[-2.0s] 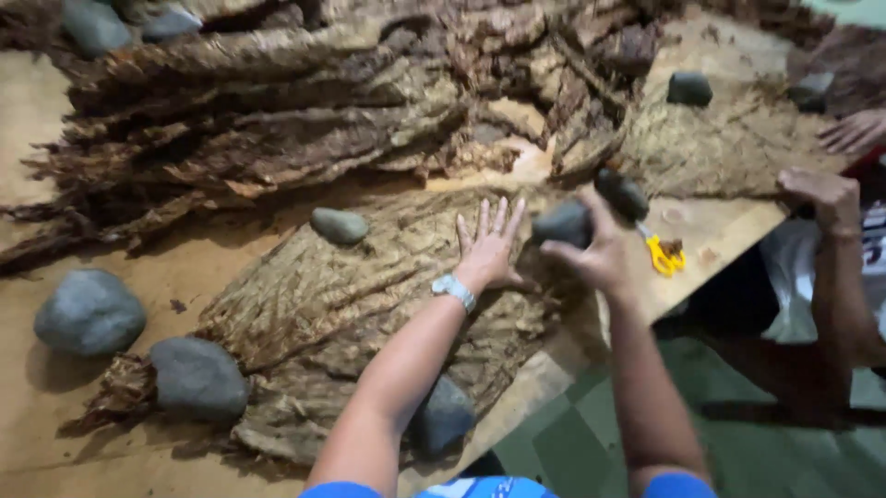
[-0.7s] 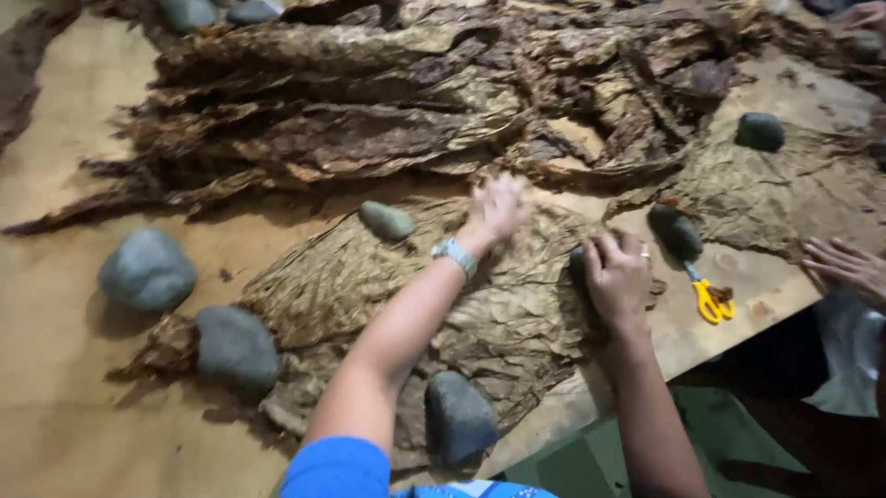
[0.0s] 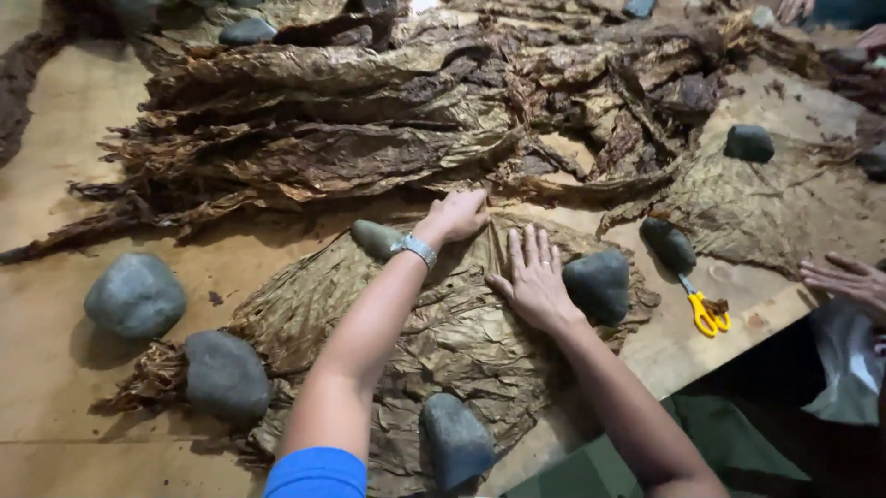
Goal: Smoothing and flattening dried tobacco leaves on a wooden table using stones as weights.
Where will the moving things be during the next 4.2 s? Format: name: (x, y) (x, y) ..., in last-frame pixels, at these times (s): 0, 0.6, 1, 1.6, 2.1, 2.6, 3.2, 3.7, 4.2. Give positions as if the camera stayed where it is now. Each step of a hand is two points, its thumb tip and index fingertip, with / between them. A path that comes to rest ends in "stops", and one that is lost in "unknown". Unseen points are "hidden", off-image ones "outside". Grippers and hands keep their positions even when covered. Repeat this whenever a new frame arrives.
dark triangular stone: (598, 285) (598, 285) (598, 285) (598, 285) (585, 269) (597, 286) stops
blue-grey wedge-shaped stone: (457, 439) (457, 439) (457, 439) (457, 439) (457, 439) (457, 439) (508, 414) (475, 400) (453, 419)
left hand: (492, 210)/(483, 211) (478, 197)/(487, 196) (497, 272)/(480, 227) (484, 278)/(491, 251) (519, 414)/(518, 411) (447, 364)/(470, 339) (448, 453)/(462, 410) outside outside/(381, 457)
right hand: (485, 275)/(513, 232) (478, 254)/(510, 220) (498, 249)/(508, 227) (522, 316)/(520, 283) (561, 266)/(580, 256) (465, 432)/(465, 395) (509, 451)/(501, 387) (457, 428)/(470, 382) (418, 473)/(444, 408)

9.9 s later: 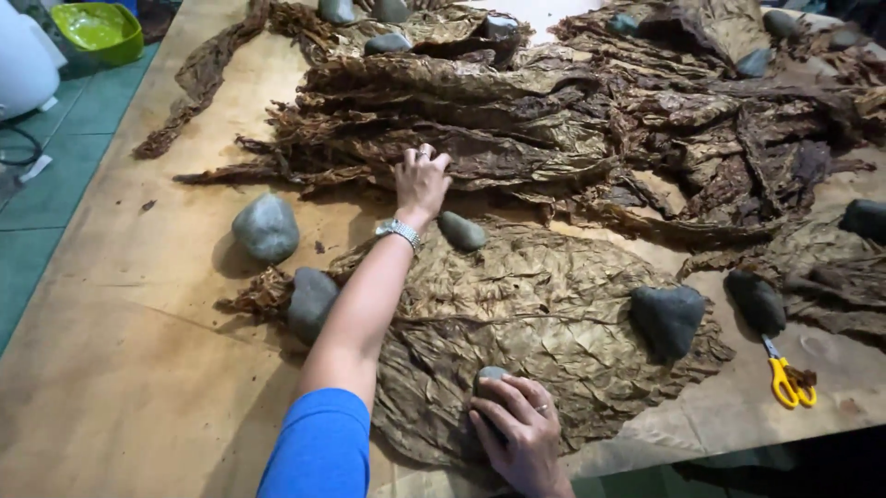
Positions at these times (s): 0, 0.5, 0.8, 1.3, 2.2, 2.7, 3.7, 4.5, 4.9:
blue-grey wedge-shaped stone: (491, 387) (488, 393) (484, 393) (496, 410) stops
folded long-stemmed tobacco leaf: (450, 162) (473, 143) (457, 175) (417, 303) (529, 299) (505, 312) (512, 335) (511, 313) (500, 324)
left hand: (447, 178)/(446, 163) (422, 105)/(427, 101) (446, 123)/(439, 119) (350, 239)/(369, 226) (455, 295)/(458, 279) (365, 343)/(407, 314) (379, 379)/(383, 379) (364, 353)/(372, 343) (373, 342)/(353, 319)
right hand: (473, 410)/(472, 401) (472, 416)/(471, 407) (463, 420)/(465, 406) (533, 303)/(513, 335) (593, 337)/(607, 331) (602, 336)/(628, 341) (389, 284)/(396, 283) (377, 304)/(381, 293) (375, 295)/(375, 293)

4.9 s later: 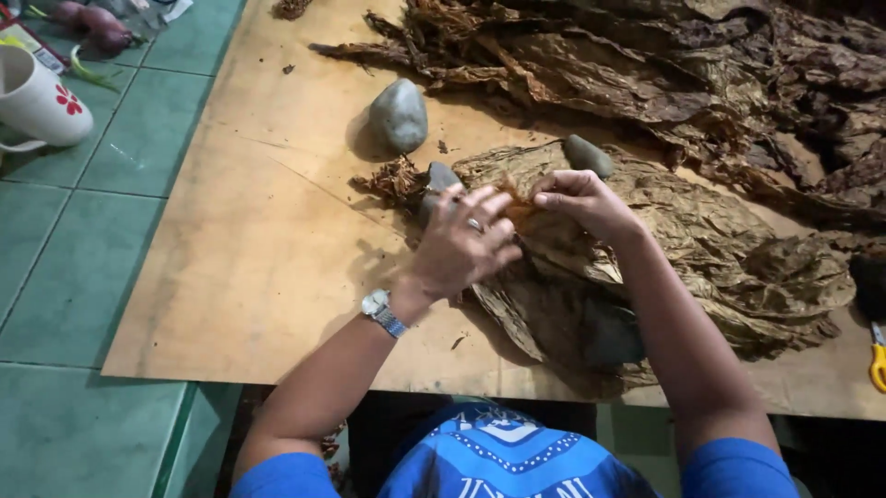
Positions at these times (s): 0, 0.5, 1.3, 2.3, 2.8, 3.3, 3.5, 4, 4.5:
flat grey oblong stone: (440, 190) (440, 190) (438, 191) (479, 188) (462, 198) (466, 188) (463, 189) (445, 205) (448, 200)
folded long-stemmed tobacco leaf: (671, 252) (663, 246) (660, 262) (656, 258) (657, 258) (651, 259) (648, 255) (653, 254) (659, 261)
left hand: (524, 247)/(509, 221) (478, 235)/(498, 226) (471, 258)/(468, 269) (430, 182)/(434, 176) (410, 183)/(422, 172) (436, 215)/(441, 208) (433, 220)/(438, 211) (431, 248)/(432, 246) (437, 173)/(438, 159)
right hand: (527, 203)/(523, 201) (513, 201)/(512, 196) (411, 221)/(427, 161) (457, 168)/(468, 140) (424, 181)/(450, 157) (441, 157)/(457, 175) (436, 157)/(455, 167) (413, 194)/(453, 145) (490, 155)/(488, 141)

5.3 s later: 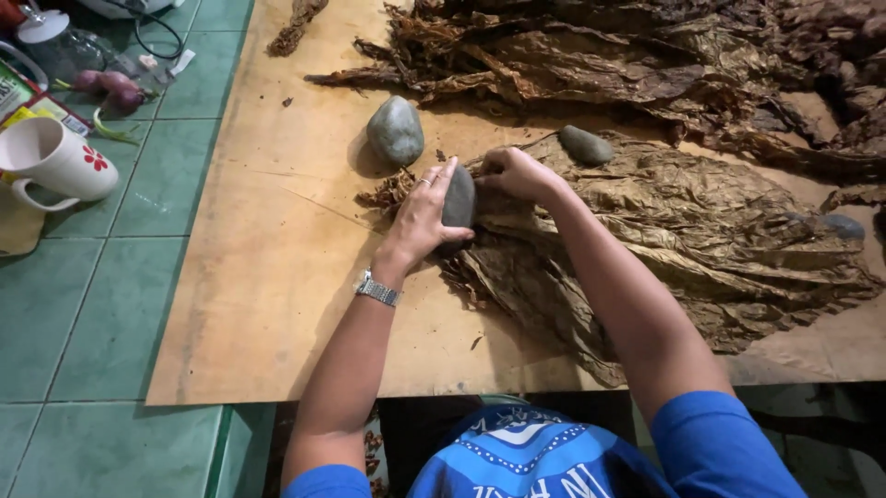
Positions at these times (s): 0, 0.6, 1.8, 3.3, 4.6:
blue-grey wedge-shaped stone: (630, 317) (630, 317) (630, 317) (630, 317) (635, 251)
folded long-stemmed tobacco leaf: (664, 232) (662, 233) (641, 228) (654, 249) (641, 238)
left hand: (472, 241)/(456, 158) (471, 245)/(461, 163) (498, 224)/(484, 158) (598, 283)/(601, 266) (600, 320)/(605, 318)
right hand: (478, 183)/(478, 175) (468, 168)/(465, 161) (624, 214)/(630, 202) (652, 307)/(658, 295) (633, 257)/(637, 226)

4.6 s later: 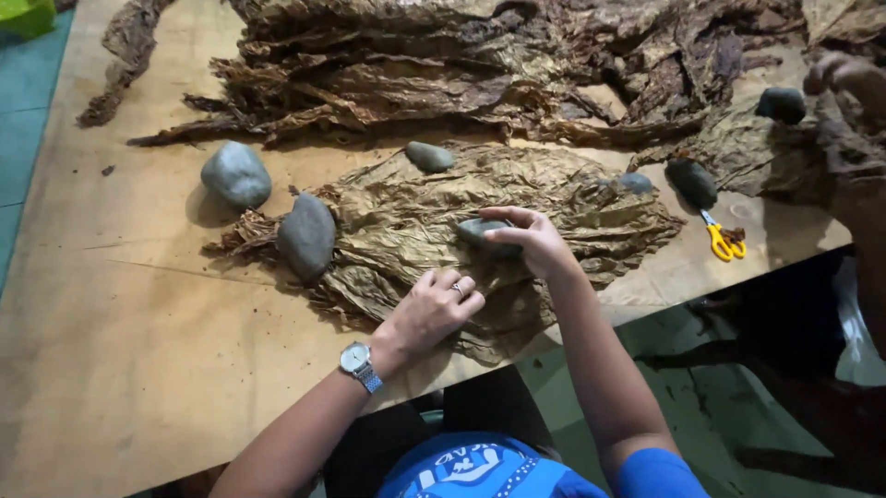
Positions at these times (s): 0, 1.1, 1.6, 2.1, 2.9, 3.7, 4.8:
blue-grey wedge-shaped stone: (489, 235) (474, 274) (497, 252) (506, 257) (478, 270) (485, 289) (485, 289)
folded long-stemmed tobacco leaf: (485, 221) (473, 229) (472, 226) (470, 230) (474, 224) (488, 232) (489, 245)
left hand: (468, 305)/(471, 301) (462, 330)/(462, 329) (463, 332)/(469, 321) (458, 333)/(469, 319) (462, 337)/(464, 332) (440, 210)/(435, 205) (427, 143)/(425, 140)
right hand: (486, 241)/(485, 213) (465, 297)/(464, 265) (500, 268)/(497, 243) (586, 238)/(584, 222) (461, 289)/(480, 248) (453, 163)/(455, 144) (436, 187)/(436, 144)

